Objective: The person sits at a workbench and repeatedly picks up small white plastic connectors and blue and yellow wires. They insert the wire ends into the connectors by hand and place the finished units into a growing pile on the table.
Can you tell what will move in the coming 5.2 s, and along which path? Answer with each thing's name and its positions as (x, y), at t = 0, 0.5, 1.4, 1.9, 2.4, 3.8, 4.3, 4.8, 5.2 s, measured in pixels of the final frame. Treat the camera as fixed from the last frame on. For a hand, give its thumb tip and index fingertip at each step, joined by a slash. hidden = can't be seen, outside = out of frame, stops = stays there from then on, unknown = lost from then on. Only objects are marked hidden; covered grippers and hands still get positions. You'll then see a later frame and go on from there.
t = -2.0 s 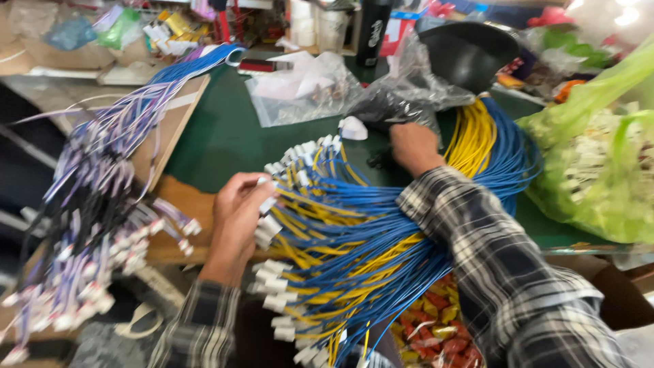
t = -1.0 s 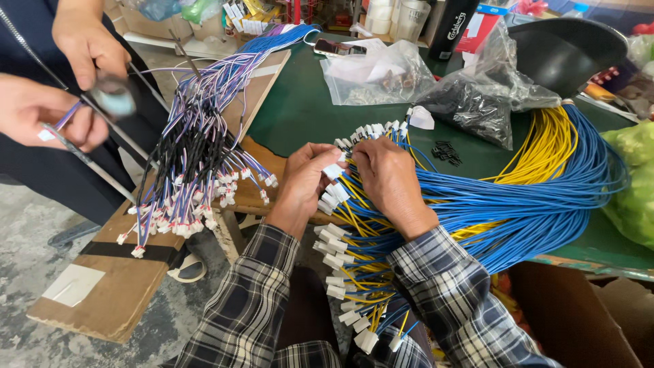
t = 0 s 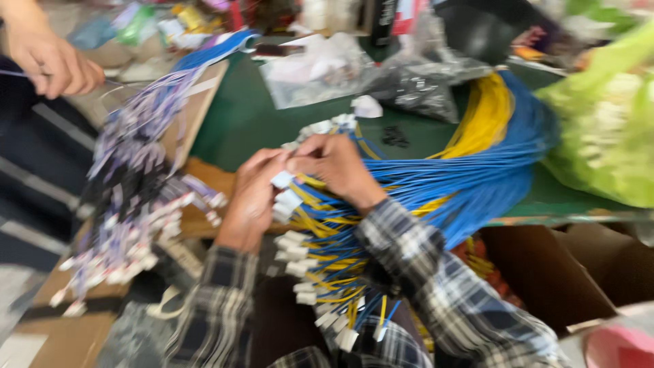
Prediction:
bunch of blue and yellow wires with white connectors: (393, 192) (367, 198) (368, 196) (393, 190) (390, 191) (380, 195) (396, 189) stops
left hand: (286, 156)/(287, 154) (306, 199)/(293, 172) (291, 164)/(288, 154) (288, 160)/(286, 158) (287, 158)/(285, 158) (309, 184)/(289, 160) (290, 165)/(287, 156) stops
right hand: (286, 163)/(294, 154) (403, 136)/(404, 135) (392, 127)/(382, 124) (299, 164)/(295, 161) (298, 170)/(299, 169) (407, 128)/(404, 127) (297, 146)/(291, 140) (297, 167)/(292, 159) (301, 178)/(303, 176)

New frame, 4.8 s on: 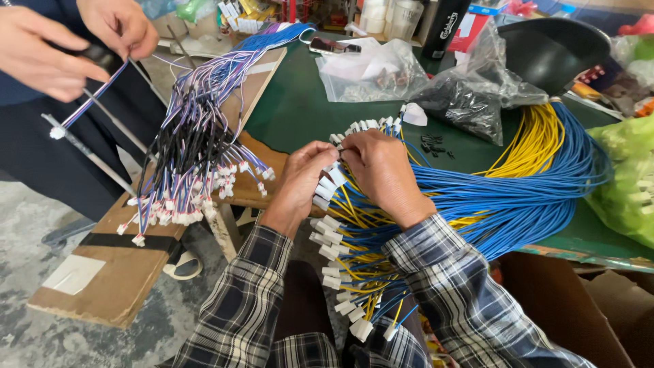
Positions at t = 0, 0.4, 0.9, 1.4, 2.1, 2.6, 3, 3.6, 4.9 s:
bunch of blue and yellow wires with white connectors: (434, 196) (433, 198) (431, 199) (435, 193) (407, 193) (434, 193) (431, 196) (428, 194) (430, 190)
left hand: (335, 152)/(335, 148) (333, 150)/(332, 145) (336, 150)/(334, 145) (333, 161)/(334, 140) (343, 152)/(347, 136) (334, 141)/(332, 140) (335, 140)/(331, 142) stops
right hand: (346, 154)/(343, 145) (348, 165)/(350, 163) (342, 164)/(345, 163) (351, 158)/(361, 159) (456, 154)/(456, 156) (347, 154)/(343, 143) (347, 162)/(347, 156) (346, 159)/(347, 158) (346, 157)/(347, 158)

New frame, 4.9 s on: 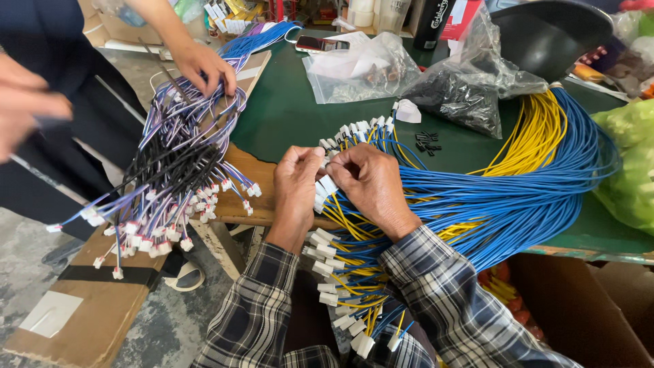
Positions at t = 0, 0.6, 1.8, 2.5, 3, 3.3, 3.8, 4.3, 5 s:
bunch of blue and yellow wires with white connectors: (424, 196) (428, 200) (417, 195) (444, 201) (445, 202) (440, 201) (402, 203) (405, 200) (451, 204)
left hand: (320, 148)/(320, 153) (343, 175)/(319, 142) (347, 148)/(342, 130) (336, 142)/(333, 139) (334, 143)/(334, 143) (336, 145)/(336, 148) (340, 180)/(335, 158) (324, 164)/(326, 154) (337, 156)/(329, 149)
right hand: (332, 167)/(334, 168) (334, 162)/(341, 158) (443, 145)/(436, 143) (346, 157)/(347, 155) (335, 159)/(345, 154) (333, 159)/(346, 161) (390, 127)/(381, 123) (440, 139)/(436, 137) (356, 166)/(356, 163)

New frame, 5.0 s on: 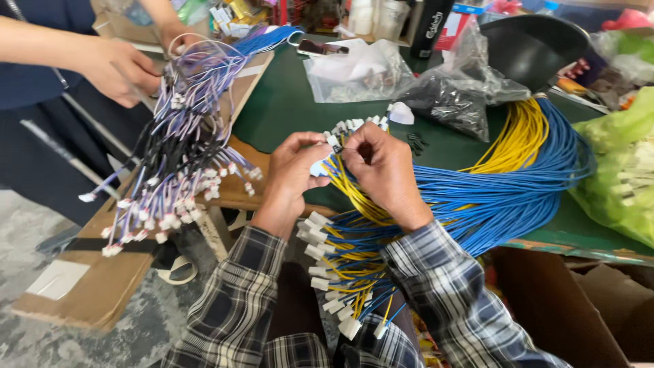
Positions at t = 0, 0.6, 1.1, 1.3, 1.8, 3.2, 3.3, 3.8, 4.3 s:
bunch of blue and yellow wires with white connectors: (431, 192) (419, 192) (419, 189) (419, 191) (420, 190) (399, 189) (397, 189) (398, 192) (430, 192)
left hand: (329, 146)/(323, 139) (323, 147)/(321, 143) (329, 146)/(322, 146) (328, 146)/(322, 146) (331, 144)/(323, 146) (331, 170)/(339, 156) (331, 172)/(337, 161) (340, 155)/(338, 148) (333, 156)/(334, 151)
right hand: (346, 154)/(346, 151) (344, 160)/(343, 164) (340, 169)/(341, 170) (338, 170)/(338, 169) (341, 167)/(337, 164) (428, 142)/(423, 137) (426, 144)/(422, 137) (402, 128)/(399, 121) (349, 167)/(347, 159)

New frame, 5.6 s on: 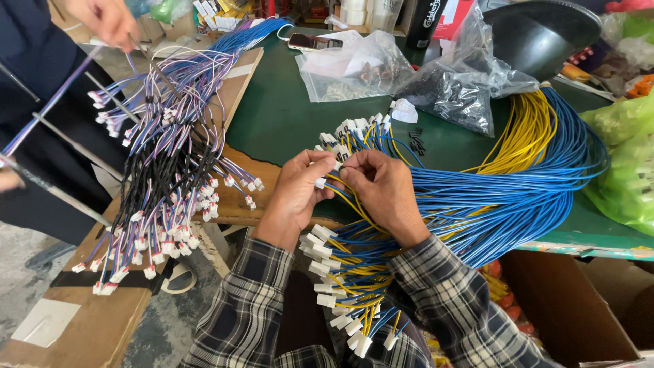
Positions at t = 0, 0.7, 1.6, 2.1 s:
bunch of blue and yellow wires with white connectors: (431, 199) (429, 199) (387, 200) (381, 202)
left hand: (333, 158)/(334, 155) (326, 164)/(332, 155) (307, 169)/(309, 162) (302, 165)/(300, 156)
right hand: (344, 173)/(346, 168) (333, 169)/(341, 160) (421, 131)/(417, 128) (399, 129)/(401, 130)

